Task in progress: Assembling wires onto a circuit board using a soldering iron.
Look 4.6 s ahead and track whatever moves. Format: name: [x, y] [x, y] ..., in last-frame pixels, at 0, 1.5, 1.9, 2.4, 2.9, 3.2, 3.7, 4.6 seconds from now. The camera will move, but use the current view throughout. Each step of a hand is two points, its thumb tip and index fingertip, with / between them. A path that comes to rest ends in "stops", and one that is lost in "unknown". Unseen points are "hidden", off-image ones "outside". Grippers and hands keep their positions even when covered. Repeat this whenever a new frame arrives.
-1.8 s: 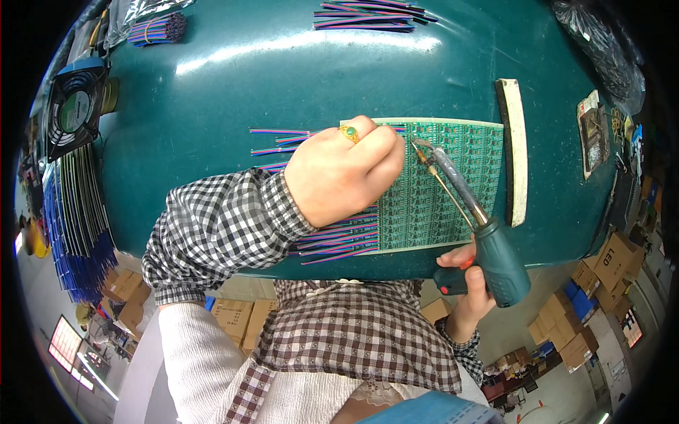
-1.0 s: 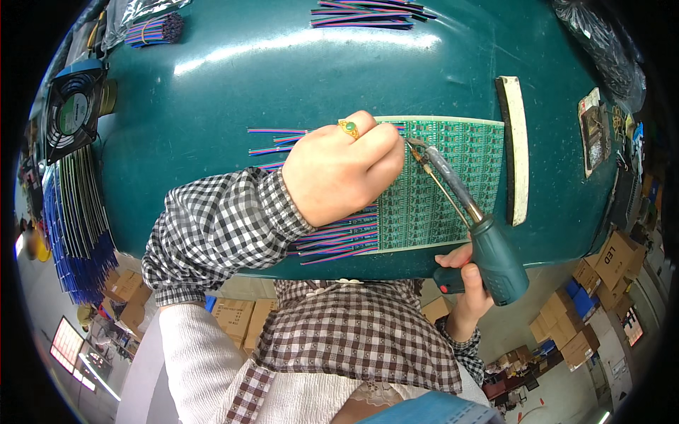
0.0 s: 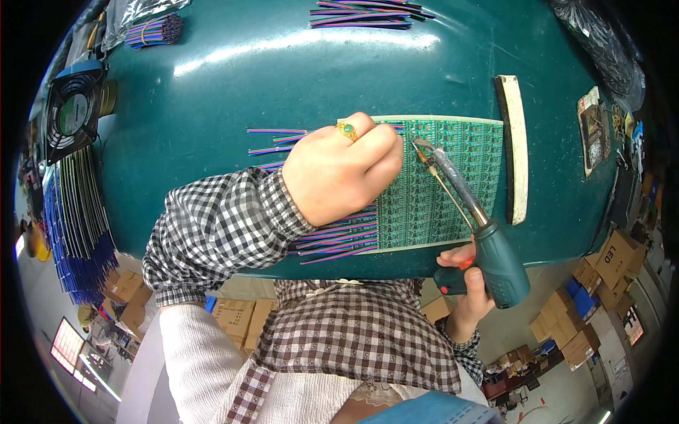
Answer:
green soldering gun: [488, 233] [483, 231] [491, 233] [524, 230] [533, 228] [529, 229] [527, 230] [505, 241]
multicolored ribbon wire: hidden hidden hidden hidden [359, 59] [393, 78] [392, 127] hidden
left hand: [370, 167]/[394, 142] [370, 170]/[394, 140] [368, 169]/[394, 141] [332, 51]/[351, 32] [325, 70]/[325, 61] [378, 83]/[374, 69] [376, 136]/[388, 122] [375, 178]/[396, 150]
right hand: [472, 270]/[472, 230] [464, 268]/[465, 234] [474, 269]/[476, 229] [515, 264]/[503, 225] [525, 261]/[513, 223] [522, 261]/[510, 223] [520, 265]/[508, 225] [492, 277]/[484, 240]

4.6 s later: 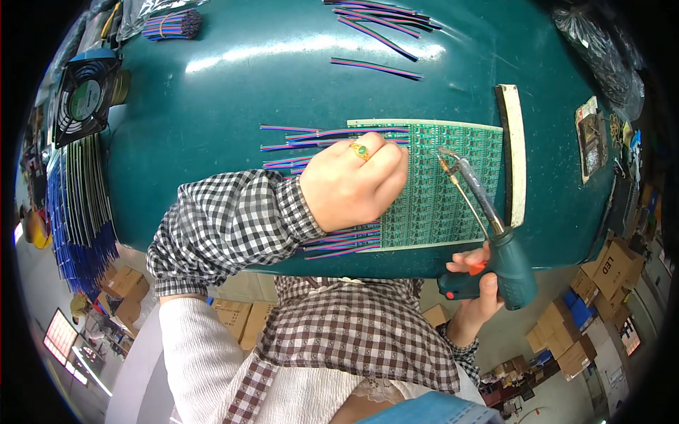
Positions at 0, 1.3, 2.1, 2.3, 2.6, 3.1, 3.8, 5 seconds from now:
green soldering gun: [503, 243] [486, 237] [484, 237] [485, 237] stops
right hand: [490, 278]/[483, 242] [465, 271]/[467, 238] [466, 270]/[472, 235] unknown

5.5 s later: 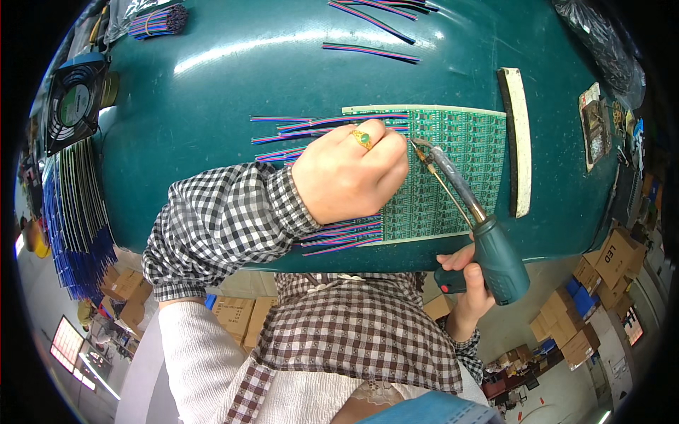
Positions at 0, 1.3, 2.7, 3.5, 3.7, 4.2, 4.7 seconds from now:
green soldering gun: [487, 230] [487, 232] [522, 231] [519, 240] [511, 238] [493, 237] [485, 233]
multicolored ribbon wire: [372, 51] [372, 51] [394, 58] hidden hidden hidden hidden
left hand: [377, 167]/[397, 145] [379, 166]/[397, 145] [384, 55]/[380, 43] [375, 174]/[399, 147] stops
right hand: [471, 264]/[470, 230] [468, 268]/[468, 235] [512, 265]/[503, 227] [508, 273]/[499, 233] [498, 271]/[494, 232] [475, 272]/[477, 234] [464, 270]/[472, 231]

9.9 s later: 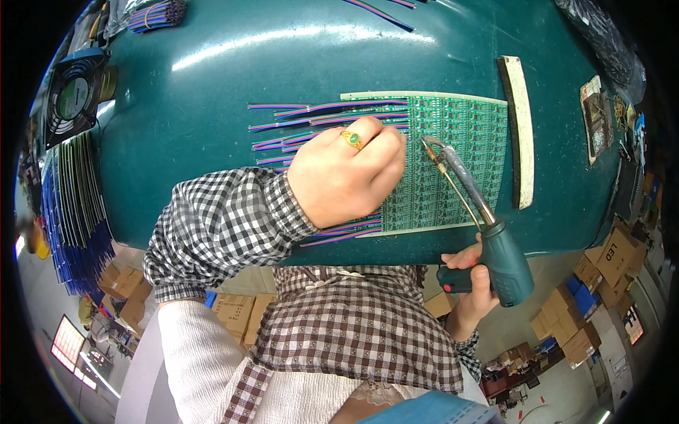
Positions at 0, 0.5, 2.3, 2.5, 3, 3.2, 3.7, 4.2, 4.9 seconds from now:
green soldering gun: [495, 234] [524, 231] [496, 239] [490, 238] [487, 235] [485, 234] [492, 236] [488, 233] [493, 235]
left hand: [376, 170]/[399, 143] [348, 118]/[397, 102] [377, 179]/[400, 150] [376, 181]/[400, 152] [377, 181]/[399, 152] [376, 181]/[399, 152] [378, 179]/[399, 153] stops
right hand: [480, 267]/[482, 228] [514, 262]/[503, 224] [481, 273]/[480, 235] [470, 273]/[473, 235] [465, 270]/[470, 235] [466, 271]/[470, 234] [474, 271]/[476, 231] stops

